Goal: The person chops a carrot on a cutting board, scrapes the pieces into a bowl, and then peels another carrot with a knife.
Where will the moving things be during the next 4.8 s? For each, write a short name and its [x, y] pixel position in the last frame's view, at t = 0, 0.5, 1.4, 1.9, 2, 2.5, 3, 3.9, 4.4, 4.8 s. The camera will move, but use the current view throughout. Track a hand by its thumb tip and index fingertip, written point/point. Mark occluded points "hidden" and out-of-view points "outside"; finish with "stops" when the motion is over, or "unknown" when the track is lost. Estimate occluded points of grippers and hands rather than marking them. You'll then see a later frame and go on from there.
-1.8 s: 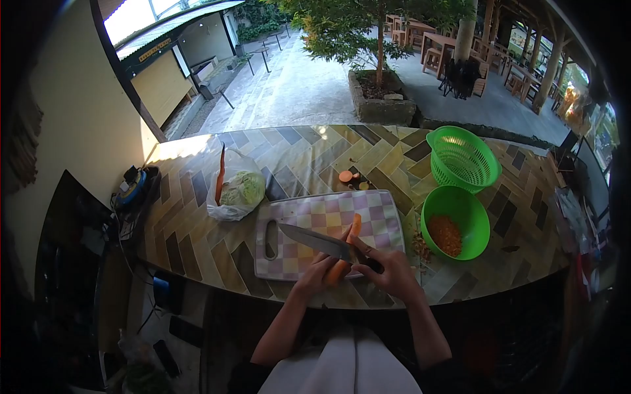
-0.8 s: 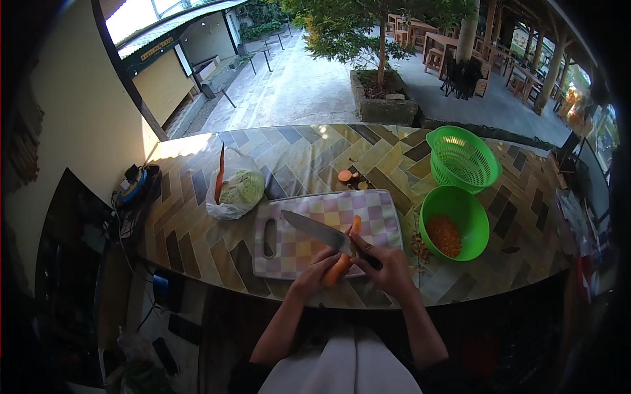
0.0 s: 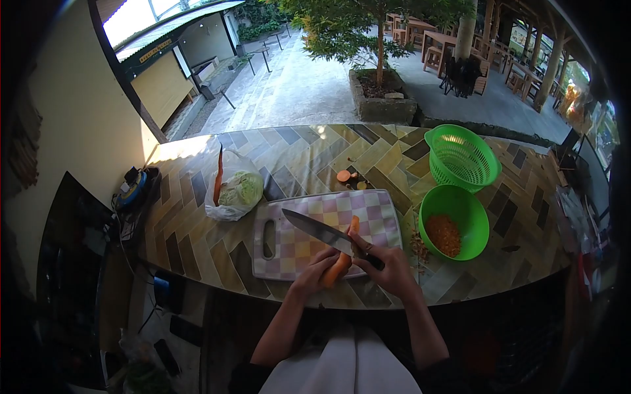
large kitchen knife with black handle: [332, 237] [334, 234] [338, 237] [338, 236] [340, 235] [340, 235] [348, 235] [341, 249] [342, 246] [341, 243]
left hand: [339, 264]/[344, 252] [336, 254]/[347, 241] [336, 257]/[346, 244] [337, 260]/[347, 244] [337, 260]/[346, 243] [337, 263]/[345, 244] [342, 253]/[353, 236] [348, 262]/[352, 264] stops
right hand: [353, 264]/[353, 230] [353, 260]/[354, 230] [359, 265]/[358, 232] [360, 263]/[361, 230] [359, 261]/[361, 230] [362, 260]/[363, 231] [367, 262]/[365, 234] [368, 272]/[366, 236] [367, 270]/[363, 239] [363, 269]/[363, 235]

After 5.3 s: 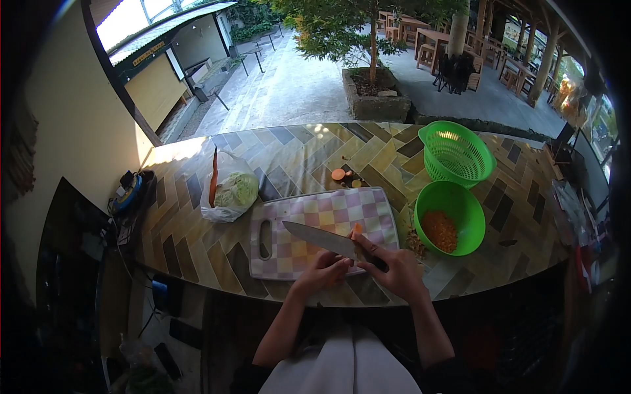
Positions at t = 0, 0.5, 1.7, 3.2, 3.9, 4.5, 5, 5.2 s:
large kitchen knife with black handle: [335, 243] [334, 241] [345, 227] [343, 240] [348, 236] [346, 238] [360, 227] [342, 247]
left hand: [347, 259]/[350, 263] [347, 258]/[350, 263] [348, 259]/[356, 244] [347, 267]/[356, 257] [347, 265]/[355, 243] [348, 267]/[357, 247] [340, 254]/[351, 240] [336, 254]/[347, 249]
right hand: [359, 266]/[357, 233] [358, 264]/[358, 231] [362, 256]/[364, 226] [362, 264]/[365, 231] [366, 264]/[371, 227] [366, 265]/[368, 232] [374, 257]/[379, 225] [364, 272]/[372, 232]

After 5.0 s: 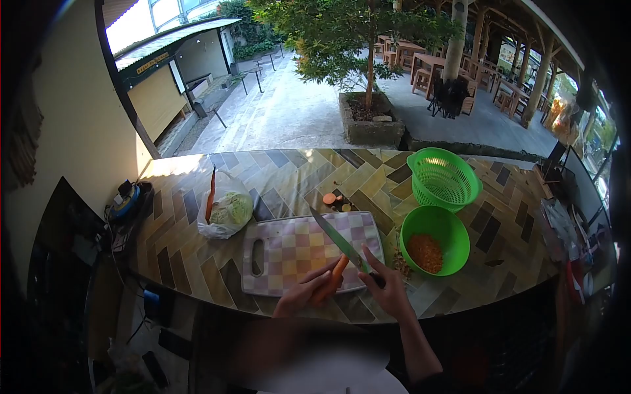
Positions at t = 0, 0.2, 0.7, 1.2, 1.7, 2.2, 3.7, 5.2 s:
large kitchen knife with black handle: [347, 248] [330, 266] [368, 260] [402, 266] [400, 262] [320, 299] [297, 312] [293, 310]
long partly peeled carrot: [335, 276] [334, 276] [332, 273] [332, 276] [333, 275] [332, 269] [320, 272] [323, 271]
left hand: [328, 273]/[339, 260] [324, 273]/[335, 269] [326, 271]/[336, 254] [327, 272]/[338, 255] [328, 272]/[338, 260] [326, 263]/[338, 261] [312, 263]/[329, 256] [315, 266]/[331, 262]
right hand: [359, 276]/[365, 247] [350, 290]/[358, 253] [381, 293]/[381, 274] [397, 285]/[403, 282] [399, 281]/[411, 277] [341, 320]/[344, 294] [321, 326]/[316, 302] [316, 324]/[309, 297]

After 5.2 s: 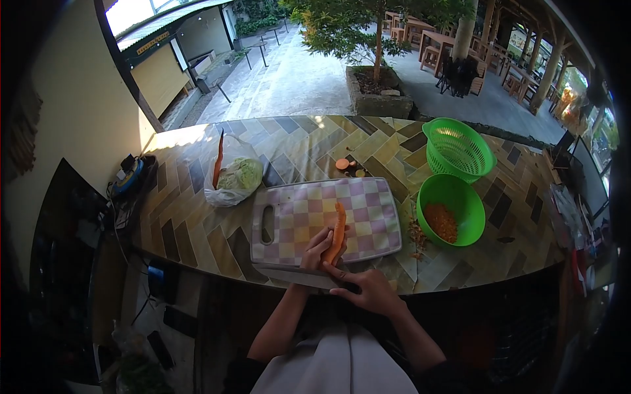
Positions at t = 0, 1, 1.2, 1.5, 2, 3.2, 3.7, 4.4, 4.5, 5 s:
large kitchen knife with black handle: [308, 279] [308, 256] [307, 273] [307, 267] [308, 270] [312, 264] [308, 268] [307, 261] stops
left hand: [331, 231]/[346, 227] [333, 235]/[344, 228] [329, 231]/[343, 225] [330, 231]/[345, 226] [329, 231]/[344, 225] [333, 236]/[340, 224] [328, 230]/[344, 225] [340, 248]/[343, 231] [340, 247]/[343, 229] [336, 244]/[344, 228]
right hand: [331, 294]/[325, 264] [329, 282]/[329, 253] [332, 289]/[330, 254] [331, 286]/[328, 255] [330, 287]/[327, 255] [336, 285]/[334, 253] [334, 287]/[329, 256] [330, 281]/[326, 254] [330, 278]/[327, 250] [334, 280]/[331, 250]

